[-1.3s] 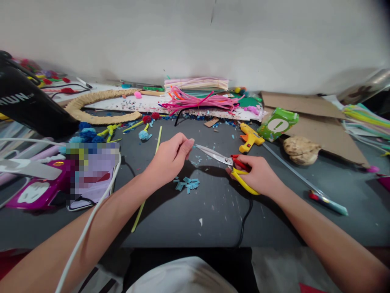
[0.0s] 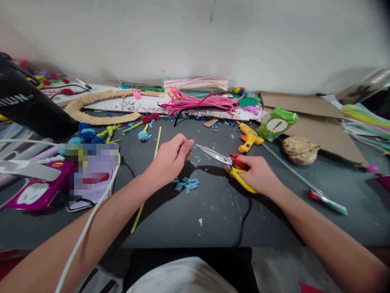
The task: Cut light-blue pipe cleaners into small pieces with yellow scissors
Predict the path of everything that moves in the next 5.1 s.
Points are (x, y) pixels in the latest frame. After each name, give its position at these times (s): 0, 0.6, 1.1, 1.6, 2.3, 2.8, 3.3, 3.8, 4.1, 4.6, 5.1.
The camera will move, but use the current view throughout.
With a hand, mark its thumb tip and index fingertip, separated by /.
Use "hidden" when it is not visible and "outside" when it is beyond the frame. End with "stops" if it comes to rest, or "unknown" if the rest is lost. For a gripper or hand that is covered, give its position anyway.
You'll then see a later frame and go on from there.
yellow and red scissors: (229, 161) (228, 163) (228, 162) (228, 162) (232, 160) (236, 159) (242, 156) (246, 154) (249, 153) (251, 155) (260, 153)
left hand: (193, 142)/(187, 154) (194, 142)/(188, 155) (192, 140)/(186, 156) (192, 142)/(185, 156) (190, 141)/(182, 154) (181, 133)/(176, 147) (176, 130)/(173, 144) (177, 131)/(173, 145) stops
right hand: (233, 171)/(244, 172) (233, 172)/(243, 172) (229, 172)/(242, 173) (228, 172)/(239, 172) (231, 172)/(237, 168) (238, 170)/(243, 166) (242, 165)/(249, 159) (244, 165)/(249, 152) (253, 161)/(254, 152) (256, 159)/(256, 152) (253, 156)/(255, 149)

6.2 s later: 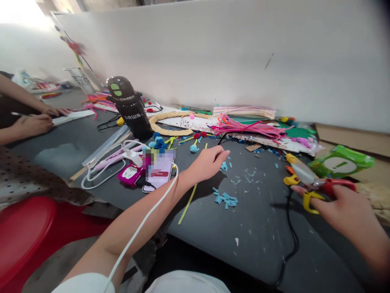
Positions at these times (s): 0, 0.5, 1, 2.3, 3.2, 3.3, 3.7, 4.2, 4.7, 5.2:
yellow and red scissors: (300, 182) (289, 183) (290, 182) (287, 187) (273, 188) (272, 189) stops
short light-blue pipe cleaner piece: hidden hidden hidden (232, 163) (235, 167) (236, 167) (237, 169) stops
left hand: (229, 153)/(221, 162) (230, 153)/(222, 162) (230, 154)/(223, 164) (233, 158)/(225, 167) (236, 160)/(223, 172) (237, 161)/(225, 174) (240, 162)/(227, 177) stops

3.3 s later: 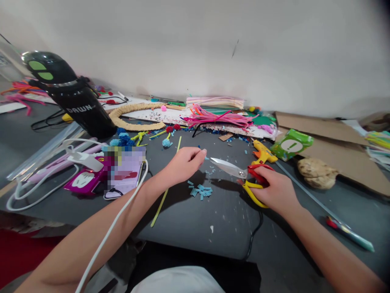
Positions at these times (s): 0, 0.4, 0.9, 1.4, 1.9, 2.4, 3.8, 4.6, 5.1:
short light-blue pipe cleaner piece: (207, 158) (208, 160) (209, 161) (209, 161) (209, 160) (210, 160) (199, 155) (198, 156) hidden
short light-blue pipe cleaner piece: hidden hidden hidden hidden hidden hidden (190, 183) (191, 183) (204, 157)
left hand: (208, 152)/(197, 167) (210, 153)/(199, 169) (211, 153)/(200, 171) (210, 152)/(201, 169) (211, 153)/(201, 170) (212, 154)/(202, 168) (197, 152)/(190, 160) (188, 183)/(191, 183) (200, 161)/(202, 161)
right hand: (244, 184)/(251, 177) (245, 184)/(249, 179) (245, 184)/(249, 181) (245, 184)/(249, 180) (244, 184)/(251, 183) (245, 185)/(251, 185) (250, 182)/(253, 179) (248, 183)/(256, 183) (248, 183)/(255, 182)

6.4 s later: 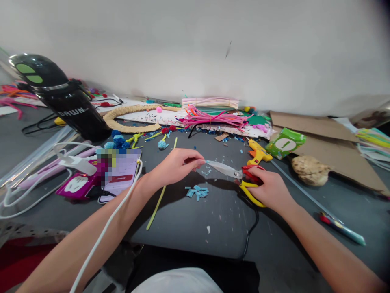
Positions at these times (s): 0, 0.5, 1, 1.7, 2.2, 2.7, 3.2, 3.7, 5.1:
right hand: (244, 184)/(247, 181) (243, 183)/(249, 183) (242, 185)/(249, 184) (241, 185)/(249, 184) (243, 186)/(249, 186) (242, 186)/(250, 186) stops

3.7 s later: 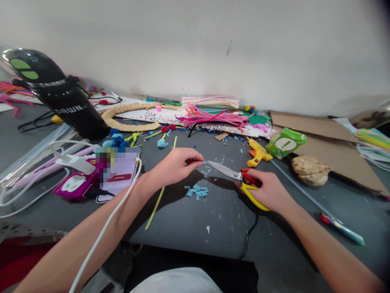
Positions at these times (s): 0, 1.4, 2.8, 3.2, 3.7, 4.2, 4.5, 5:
short light-blue pipe cleaner piece: (205, 162) (204, 163) (205, 163) (206, 161) (205, 159) (206, 159) (206, 158) (199, 155)
left hand: (202, 163)/(203, 165) (202, 164)/(203, 166) (201, 162)/(201, 168) (202, 162)/(202, 167) (202, 158)/(200, 167) (203, 158)/(199, 167) (203, 158)/(201, 166) (195, 155)/(196, 157)

